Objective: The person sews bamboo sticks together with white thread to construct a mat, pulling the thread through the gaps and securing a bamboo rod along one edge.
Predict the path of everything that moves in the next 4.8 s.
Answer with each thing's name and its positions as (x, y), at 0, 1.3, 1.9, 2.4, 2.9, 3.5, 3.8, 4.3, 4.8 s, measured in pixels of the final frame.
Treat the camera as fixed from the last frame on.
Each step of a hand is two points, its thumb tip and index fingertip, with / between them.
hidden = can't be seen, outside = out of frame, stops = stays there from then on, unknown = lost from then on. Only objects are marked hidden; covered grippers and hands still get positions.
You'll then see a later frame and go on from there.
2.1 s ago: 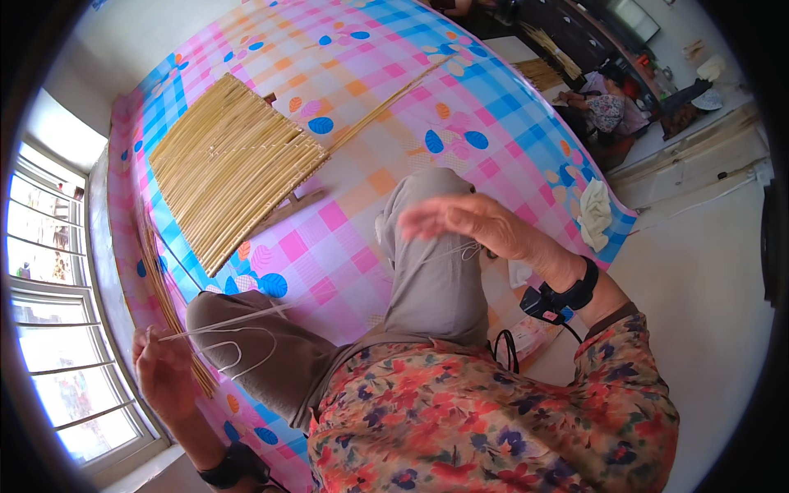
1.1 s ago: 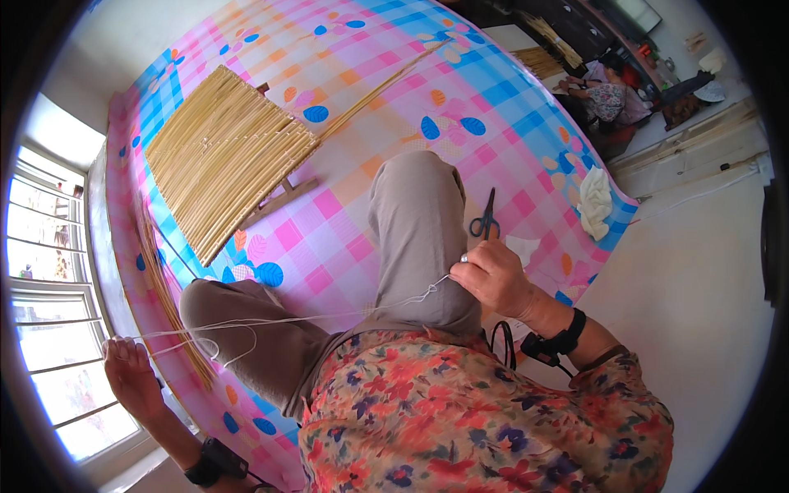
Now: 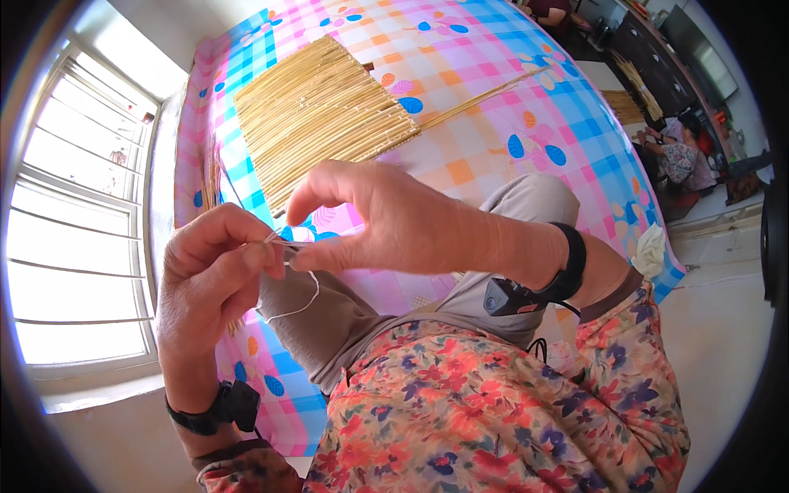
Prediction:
white thread: (286, 246) (217, 211) (250, 230) (455, 253) (365, 278) (455, 216) (471, 199) (354, 298) (287, 310)
left hand: (255, 247)/(264, 251) (140, 238)/(144, 243) (174, 243)/(176, 245) (298, 275)/(300, 281) (343, 280)/(347, 288) (278, 253)/(281, 261) (272, 243)/(274, 248) (182, 237)/(194, 246) (149, 222)/(172, 196)
right hand: (308, 264)/(293, 220) (579, 153)/(577, 150) (601, 165)/(605, 165) (604, 214)/(605, 204) (386, 291)/(380, 281) (582, 189)/(579, 190) (605, 182)/(606, 183) (643, 197)/(640, 199) (473, 138)/(459, 94)

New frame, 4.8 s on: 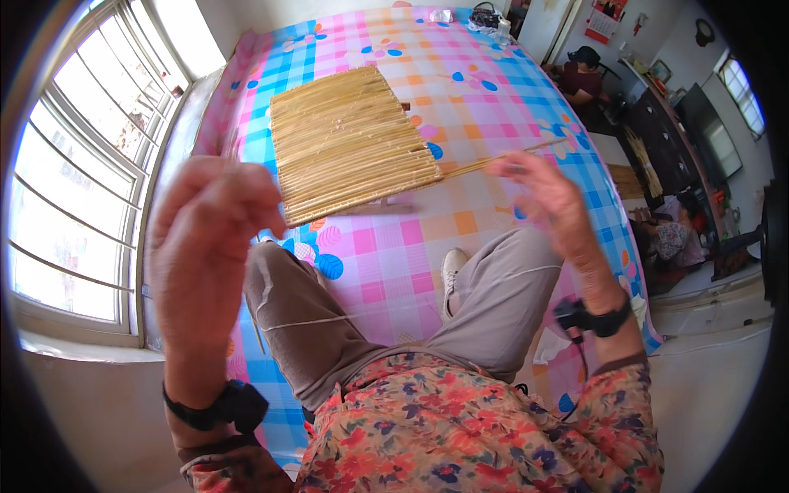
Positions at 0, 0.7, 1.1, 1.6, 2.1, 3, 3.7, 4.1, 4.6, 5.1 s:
white thread: (345, 317) (359, 191) (448, 197) (444, 203) (221, 251) (404, 254) (400, 252) (410, 248) (394, 245) (400, 233)
left hand: (214, 188)/(248, 171) (98, 207)/(98, 224) (105, 231)/(106, 228) (112, 233)/(114, 238) (116, 209)/(119, 214) (390, 254)/(396, 265) (391, 245)/(394, 249) (390, 246)/(394, 247) (380, 244)/(384, 244) (378, 246)/(383, 248)
right hand: (511, 198)/(504, 156) (551, 197)/(545, 202) (630, 197)/(625, 197) (645, 192)/(641, 192) (547, 202)/(539, 190) (411, 263)/(396, 246) (412, 247)/(405, 237) (429, 237)/(419, 230) (407, 253)/(400, 233) (424, 223)/(422, 229)

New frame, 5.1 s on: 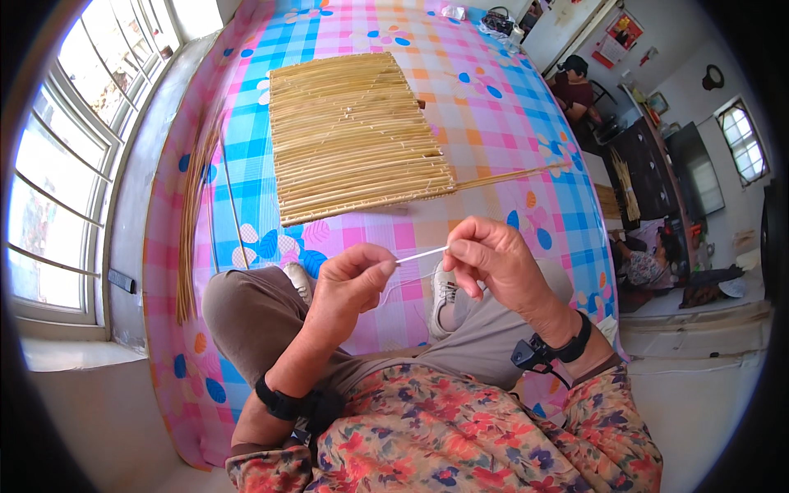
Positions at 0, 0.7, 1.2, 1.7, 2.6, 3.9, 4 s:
white thread: (420, 255) (412, 245) (415, 241) (402, 253) (403, 255) (419, 266) (419, 266)
left hand: (393, 266)/(396, 267) (403, 260)/(405, 262) (380, 252)/(380, 251) (402, 261)/(403, 261) (393, 262)/(399, 261) (412, 276)/(410, 275) (412, 276)/(410, 274)
right hand: (450, 250)/(445, 255) (430, 267)/(427, 261) (458, 229)/(450, 239) (418, 270)/(416, 262) (422, 266)/(422, 260) (426, 267)/(430, 257) (426, 268)/(430, 258)

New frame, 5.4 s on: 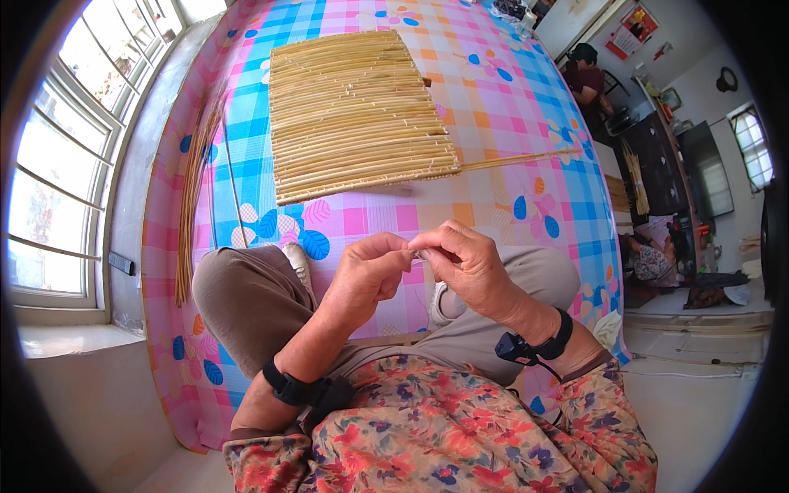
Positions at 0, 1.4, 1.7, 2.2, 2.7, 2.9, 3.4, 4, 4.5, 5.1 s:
white thread: (415, 255) (425, 259) (424, 260) (424, 265) (422, 266) (427, 264) (429, 261) (431, 256) (445, 220) (408, 243)
left hand: (407, 253)/(409, 255) (417, 261)/(421, 261) (415, 261)/(422, 262) (422, 266)/(428, 266) (419, 267)/(422, 265) (418, 264)/(421, 263) (416, 265)/(421, 262) (422, 255)/(429, 257) (441, 217)/(442, 218) (422, 173)/(421, 176)
right hand: (426, 256)/(415, 247) (433, 255)/(432, 253) (431, 255)/(430, 254) (432, 258)/(431, 256) (429, 260)/(430, 258) (432, 256)/(430, 255) (439, 257)/(438, 257) (456, 235)/(450, 243) (481, 209)/(475, 213) (458, 186)/(457, 182)

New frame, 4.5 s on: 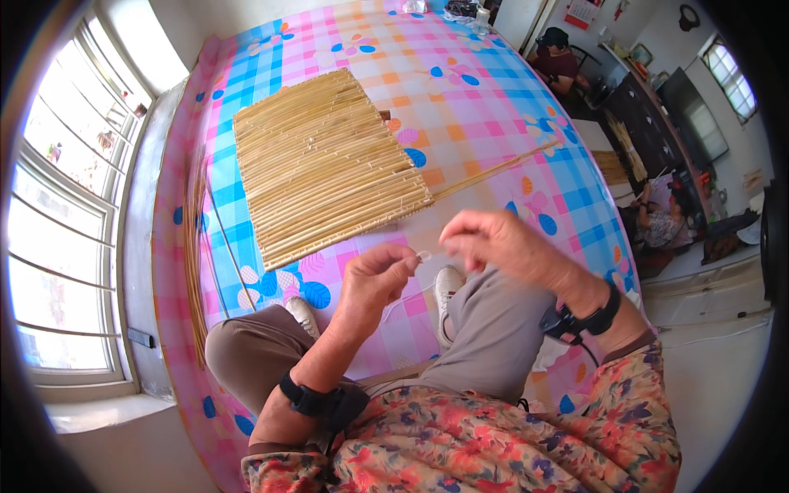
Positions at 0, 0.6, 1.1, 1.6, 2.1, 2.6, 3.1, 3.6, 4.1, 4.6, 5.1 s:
white thread: (417, 261) (394, 283) (395, 282) (398, 220) (400, 223) (408, 229) (407, 231) (410, 228) stops
left hand: (411, 260)/(414, 259) (396, 210)/(395, 213) (394, 221)/(393, 226) (393, 218)/(395, 223) (397, 230)/(398, 235) (405, 238)/(405, 243) (405, 243)/(407, 250) (413, 234)/(415, 241) (416, 245)/(420, 233) (419, 252)/(418, 235) (421, 251)/(421, 233)
right hand: (447, 246)/(444, 249) (435, 214)/(433, 210) (417, 214)/(413, 207) (414, 219)/(407, 209) (407, 222)/(402, 212) (414, 218)/(416, 215) stops

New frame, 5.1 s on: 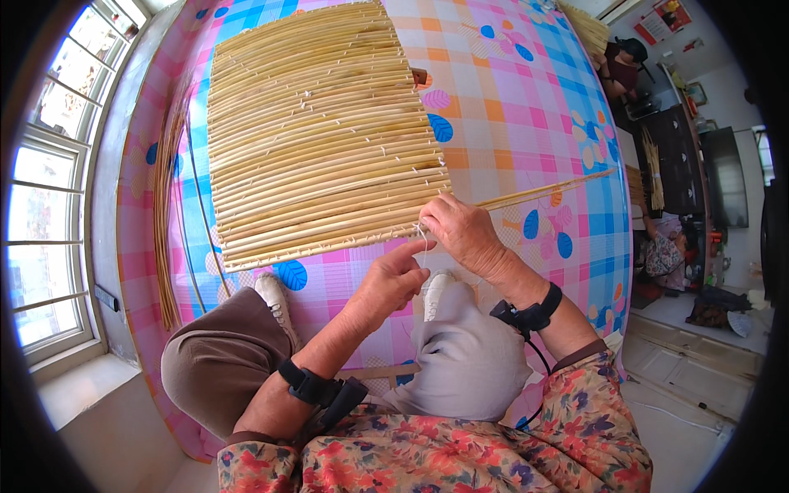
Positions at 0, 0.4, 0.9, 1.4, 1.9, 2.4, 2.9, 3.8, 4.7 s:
white thread: (424, 242) (409, 240) (416, 242) (414, 235) (403, 236) (407, 242) (412, 243) (412, 244) (417, 235)
left hand: (428, 275)/(433, 246) (399, 264)/(407, 259) (412, 270)/(417, 268) (404, 252)/(413, 251) (392, 248)/(401, 252) (395, 260)/(403, 265) (400, 264)/(408, 269) (408, 268)/(414, 273) (414, 256)/(423, 261)
right hand: (429, 223)/(433, 219) (425, 214)/(429, 211) (426, 211)/(431, 210) (448, 203)/(448, 195) (413, 241)/(430, 225) (423, 228)/(426, 221) (430, 228)/(432, 213) (418, 216)/(422, 213) (429, 223)/(434, 213)

